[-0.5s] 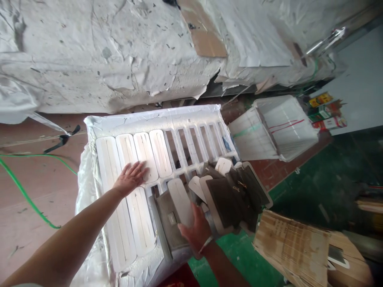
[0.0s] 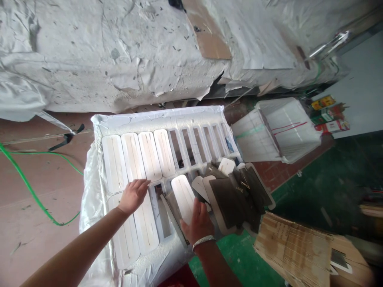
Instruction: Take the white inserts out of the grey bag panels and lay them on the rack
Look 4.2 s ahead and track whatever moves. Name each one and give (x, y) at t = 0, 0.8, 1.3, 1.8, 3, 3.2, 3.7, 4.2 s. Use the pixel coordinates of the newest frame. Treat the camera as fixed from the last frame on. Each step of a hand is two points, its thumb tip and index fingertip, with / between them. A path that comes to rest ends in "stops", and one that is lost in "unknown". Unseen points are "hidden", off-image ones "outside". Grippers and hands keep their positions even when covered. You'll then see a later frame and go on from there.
grey bag with white insert: (181, 203) (160, 210) (159, 209) (169, 211) (175, 204) stops
grey bag with white insert: (224, 204) (224, 204) (224, 204) (224, 204) (190, 216) (196, 208) (188, 205) (182, 202)
left hand: (149, 188)/(150, 182) (154, 198)/(152, 203) (149, 196)/(146, 202) (162, 216)/(165, 197) (177, 213)/(178, 206) (177, 216)/(171, 211) (175, 207)/(175, 206) (175, 212)/(175, 215)
right hand: (184, 220)/(195, 198) (167, 217)/(169, 203) (167, 215)/(167, 203) (169, 217)/(173, 207) (195, 216)/(195, 205) (203, 211)/(204, 210) unknown

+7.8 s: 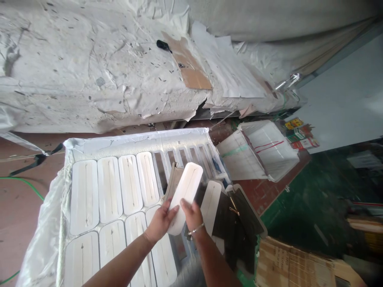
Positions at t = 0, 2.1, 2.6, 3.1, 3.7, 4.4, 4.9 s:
grey bag with white insert: (183, 197) (163, 173) stops
grey bag with white insert: (211, 207) (211, 207) (211, 207) (211, 207) (206, 211) (211, 206) (196, 181)
left hand: (176, 206)/(176, 197) (158, 183)/(158, 187) (156, 184)/(156, 181) (158, 191)/(157, 177) (172, 237)/(170, 220) (188, 221)/(184, 219) (189, 231)/(195, 215)

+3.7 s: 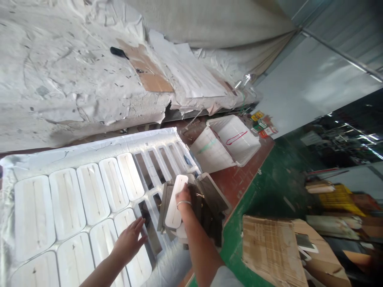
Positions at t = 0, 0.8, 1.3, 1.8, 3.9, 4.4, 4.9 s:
grey bag with white insert: (176, 203) (175, 194) (163, 175) (154, 162) hidden (148, 167) (149, 164)
left hand: (144, 235)/(144, 220) (160, 216)/(159, 215) (163, 225)/(168, 209) (181, 220)/(183, 217) (144, 180)/(140, 171) (149, 185)/(142, 171) (160, 193)/(155, 184)
right hand: (181, 196)/(184, 184) (184, 196)/(170, 181) unknown

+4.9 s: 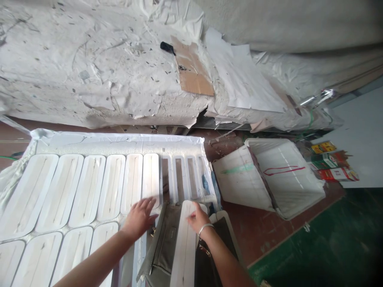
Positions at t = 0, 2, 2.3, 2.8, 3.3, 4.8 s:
grey bag with white insert: (186, 243) (168, 174) (168, 180) (167, 179) (167, 176) (167, 180)
grey bag with white insert: hidden (174, 239) (174, 239) (174, 239) (174, 239) (195, 194)
left hand: (156, 215)/(155, 200) (164, 193)/(164, 196) (162, 192)/(161, 197) (157, 187)/(154, 189) (160, 194)/(161, 177) (180, 200)/(179, 217)
right hand: (189, 218)/(194, 202) (172, 175)/(174, 170) (172, 175)/(173, 174) (171, 178)/(173, 174) unknown

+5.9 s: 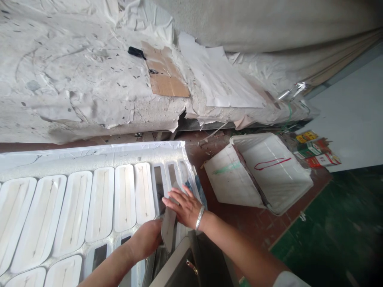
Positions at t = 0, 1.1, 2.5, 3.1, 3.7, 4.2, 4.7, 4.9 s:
grey bag with white insert: (172, 219) (192, 175) (197, 182) (200, 182) (198, 181) (199, 181) (190, 173) (190, 173)
grey bag with white insert: (191, 267) (191, 267) (191, 267) (191, 267) (191, 267) (191, 267) (191, 267) (181, 286)
right hand: (176, 211)/(163, 201) (188, 182)/(199, 171) unknown

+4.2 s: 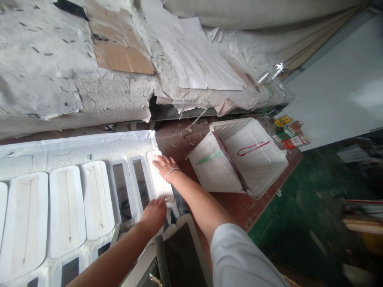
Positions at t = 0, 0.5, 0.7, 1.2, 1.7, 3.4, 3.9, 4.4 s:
grey bag with white insert: (160, 177) (146, 167) stops
grey bag with white insert: (154, 267) (154, 267) outside outside (156, 216) (146, 183) stops
left hand: (160, 210)/(166, 203) (151, 214)/(153, 212) (147, 250)/(147, 251) (154, 250)/(156, 256) (137, 225)/(145, 218) (142, 202)/(143, 197) (132, 204)/(136, 195) (139, 212)/(144, 197)
right hand: (160, 170)/(154, 163) (176, 214)/(174, 201) (175, 262)/(184, 233) outside/(180, 263) unknown

